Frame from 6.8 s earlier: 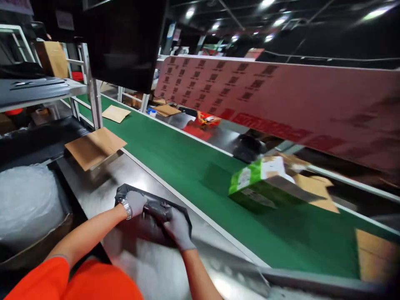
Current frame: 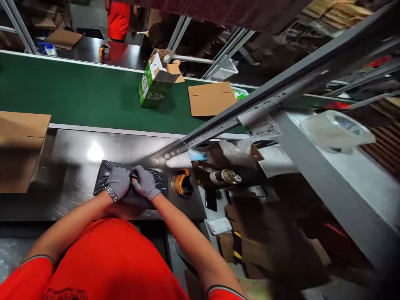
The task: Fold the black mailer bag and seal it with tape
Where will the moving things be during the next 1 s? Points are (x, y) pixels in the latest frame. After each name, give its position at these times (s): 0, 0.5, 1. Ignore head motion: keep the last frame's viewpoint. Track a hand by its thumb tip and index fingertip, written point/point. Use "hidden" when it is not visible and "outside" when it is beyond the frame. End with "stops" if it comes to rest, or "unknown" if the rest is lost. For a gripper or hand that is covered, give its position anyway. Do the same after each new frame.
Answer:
left hand: (126, 175)/(126, 176) (125, 178)/(125, 174) (121, 181)/(118, 170)
right hand: (132, 178)/(131, 172) (139, 171)/(135, 162) (139, 195)/(138, 178)

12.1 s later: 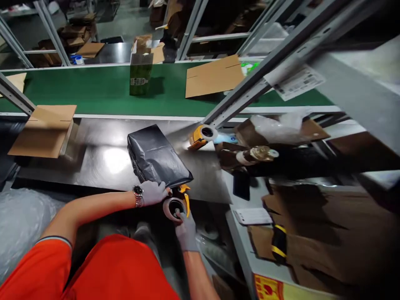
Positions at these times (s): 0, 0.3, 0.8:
black mailer bag package: (157, 158) (160, 152) (163, 137)
yellow tape dispenser: (177, 206) (179, 206) (205, 170)
left hand: (164, 193)/(168, 190) (168, 194)/(179, 198) (196, 158)/(198, 151)
right hand: (178, 211)/(180, 201) (183, 210)/(182, 202) (208, 171)/(203, 167)

